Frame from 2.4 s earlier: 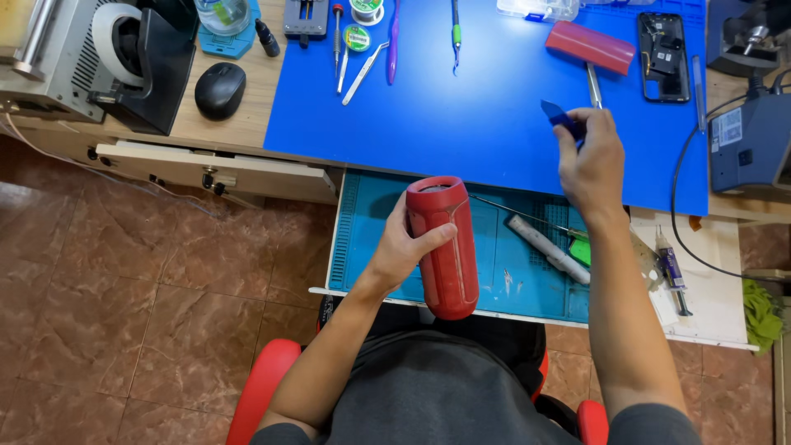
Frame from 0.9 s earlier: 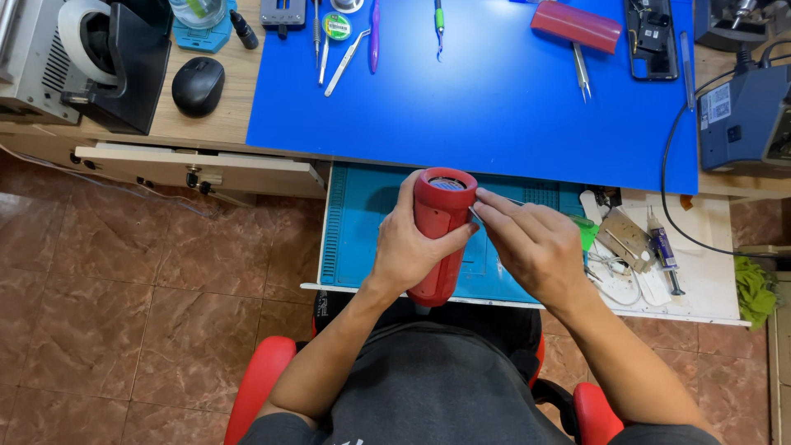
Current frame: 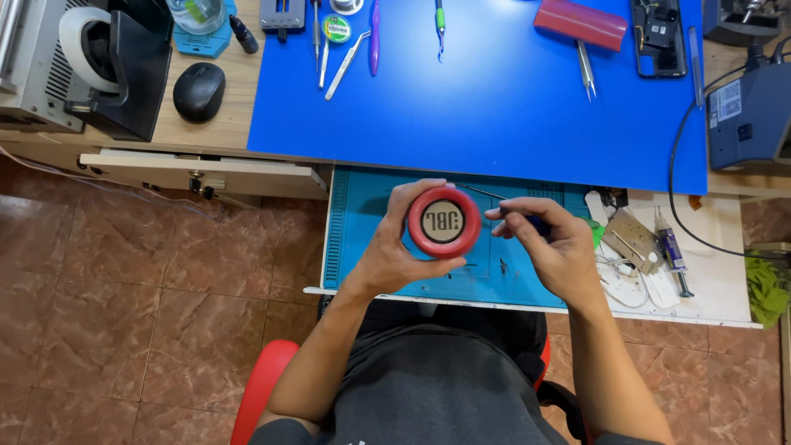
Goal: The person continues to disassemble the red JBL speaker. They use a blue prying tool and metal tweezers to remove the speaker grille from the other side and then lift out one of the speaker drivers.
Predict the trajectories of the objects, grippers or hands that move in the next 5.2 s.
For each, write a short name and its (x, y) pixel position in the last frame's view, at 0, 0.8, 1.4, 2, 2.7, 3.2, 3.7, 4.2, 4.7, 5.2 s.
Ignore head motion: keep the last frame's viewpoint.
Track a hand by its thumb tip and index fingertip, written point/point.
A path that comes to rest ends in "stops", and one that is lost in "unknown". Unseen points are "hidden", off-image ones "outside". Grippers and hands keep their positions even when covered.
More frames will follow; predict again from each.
red JBL speaker: (444, 224) (458, 218) (472, 237) (433, 243) (440, 250) (449, 244) (445, 244) (440, 250) (437, 245) (437, 244)
blue prying tool with metal blade: (529, 222) (547, 239) (541, 236) (517, 230) (507, 225) (516, 217) (514, 224) (513, 221) (502, 226) (503, 234)
left hand: (463, 264)/(440, 180) (418, 250)/(393, 169) (458, 277)/(448, 212) (410, 207)/(419, 172) (416, 190)/(446, 171) (435, 188)/(445, 166) (445, 195)/(448, 171) (451, 201)/(456, 176) (456, 202)/(456, 174) (461, 202)/(460, 174)
right hand: (506, 214)/(499, 205) (522, 253)/(531, 200) (477, 269)/(518, 210) (497, 228)/(495, 209) (477, 225)/(482, 217) (491, 217)/(490, 214) (481, 225)/(489, 215) (487, 226)/(485, 220) (480, 229)/(478, 224) (484, 223)/(479, 222)

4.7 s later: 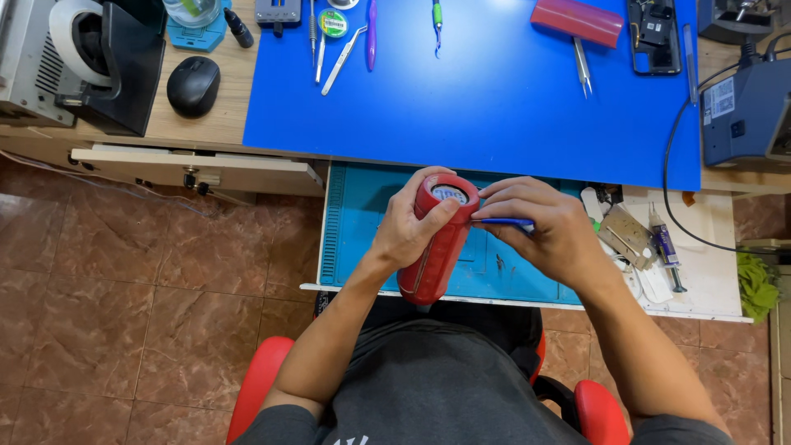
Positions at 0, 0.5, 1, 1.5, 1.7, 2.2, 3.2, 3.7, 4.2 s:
red JBL speaker: (435, 240) (435, 240) (447, 213) (450, 217) (444, 224) (439, 217) (434, 224) (439, 241) (433, 246)
blue prying tool with metal blade: (501, 221) (502, 229) (502, 273) (500, 275) (506, 250) (497, 212) (529, 193) (501, 230) (499, 232)
left hand: (454, 197)/(454, 170) (459, 197)/(459, 170) (466, 245)/(455, 167) (467, 249)/(458, 173) (466, 218)/(459, 164) (461, 172)/(460, 154) (446, 210)/(430, 153) (427, 178)/(460, 169) (411, 182)/(474, 206)
right hand: (478, 224)/(476, 219) (483, 218)/(478, 217) (484, 254)/(475, 245) (484, 261)/(475, 248) (482, 239)/(480, 231) (478, 201)/(473, 197) (518, 186)/(509, 180) (490, 233)/(488, 224) (491, 234)/(490, 225)

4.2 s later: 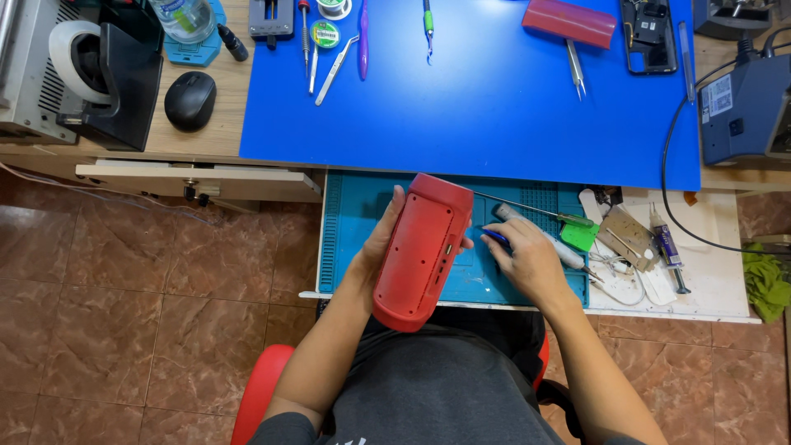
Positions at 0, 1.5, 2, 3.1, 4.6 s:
red JBL speaker: (423, 252) (444, 234) (436, 231) (429, 227) (453, 220)
blue prying tool with metal blade: (493, 235) (513, 218) (511, 207) (478, 196) (489, 178)
left hand: (399, 189)/(464, 211) (426, 179)/(456, 184) (440, 194)/(440, 171) (355, 190)/(397, 186) (454, 235)/(397, 172)
right hand: (485, 237)/(483, 228) (482, 215)/(488, 208) (490, 201)/(488, 199) (474, 196)/(466, 175) (496, 178)/(484, 163)

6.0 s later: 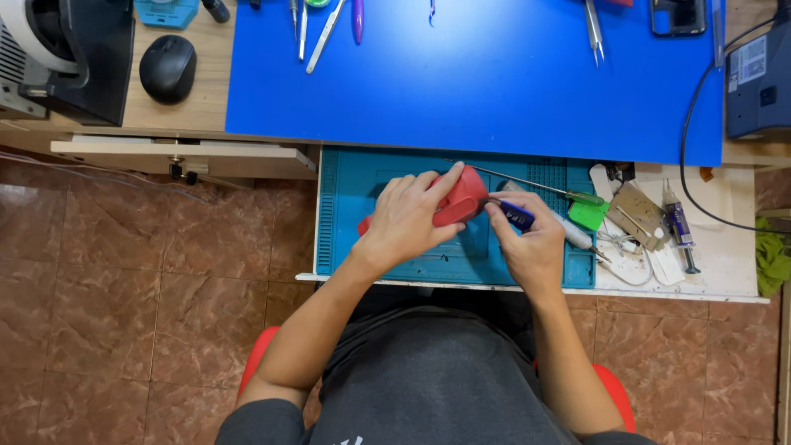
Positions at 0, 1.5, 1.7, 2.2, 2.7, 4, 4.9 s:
red JBL speaker: (426, 208) (440, 203) (440, 205) (439, 207) (446, 215) (447, 217) (452, 222)
blue prying tool with metal blade: (512, 214) (491, 217) (508, 209) (495, 216) (515, 222) (515, 205) (530, 213)
left hand: (461, 228)/(461, 168) (465, 225)/(468, 166) (466, 226)/(470, 167) (466, 225)/(469, 168) (477, 228)/(455, 177) stops
right hand: (486, 204)/(491, 206) (485, 199)/(487, 205) (492, 197)/(497, 204) (486, 200)/(491, 206) (496, 211)/(498, 213) (500, 192)/(500, 195) (508, 203)/(510, 198)

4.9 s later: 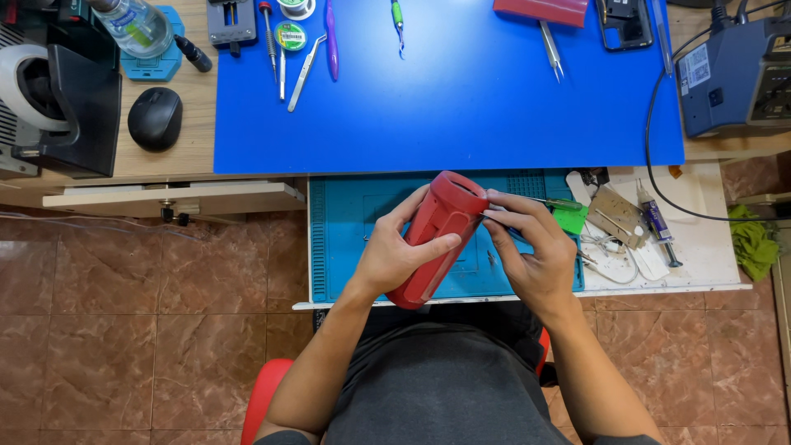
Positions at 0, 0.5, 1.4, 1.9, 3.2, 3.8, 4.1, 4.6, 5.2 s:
red JBL speaker: (436, 240) (440, 243) (447, 221) (433, 225) (413, 260) (374, 327) (390, 226) (430, 68) (385, 71)
blue prying tool with metal blade: (507, 225) (518, 227) (523, 236) (514, 226) (465, 220) stops
left hand: (462, 243)/(439, 181) (460, 239)/(440, 182) (465, 257)/(435, 185) (457, 249)/(450, 189) (464, 274)/(456, 219) (416, 323)/(429, 307) (441, 239)/(452, 232) (405, 26)/(385, 45) (380, 30)/(364, 39)
right hand: (486, 218)/(487, 213) (491, 213)/(493, 210) (497, 232)/(502, 227) (494, 213)/(489, 200) (443, 286)/(471, 277) (422, 372)/(462, 366) (426, 288)/(447, 285) (428, 138)/(443, 145) (406, 114)/(418, 124)

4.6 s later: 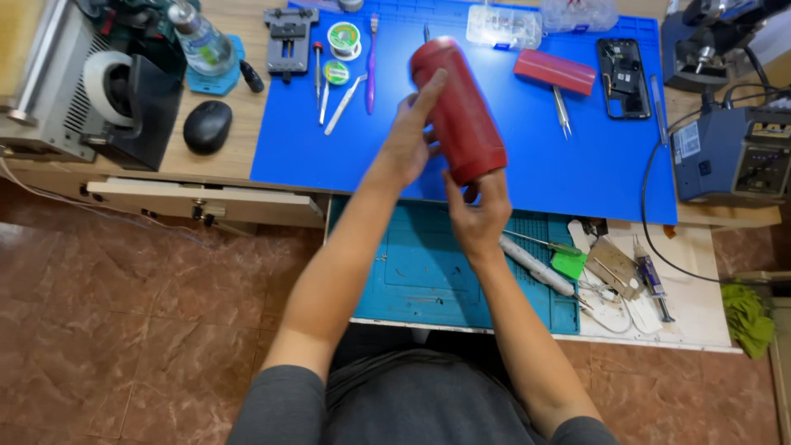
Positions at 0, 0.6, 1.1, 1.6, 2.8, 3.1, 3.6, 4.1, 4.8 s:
red JBL speaker: (459, 111) (419, 109) (423, 117) (426, 125) (456, 171) (457, 161) (455, 164) stops
left hand: (444, 75)/(420, 89) (420, 75)/(403, 82) (420, 85)/(418, 86) (441, 85)/(401, 86) (395, 143)/(413, 147) (395, 138)/(415, 141) (394, 133)/(418, 136) (396, 154)/(409, 133) (385, 146)/(399, 144)
right hand: (451, 170)/(463, 177) (433, 147)/(442, 158) (435, 158)/(445, 171) (450, 165)/(453, 180) (522, 148)/(500, 143) (520, 133)/(498, 132) (522, 155)/(501, 140) (521, 129)/(486, 136) (505, 136)/(490, 147)

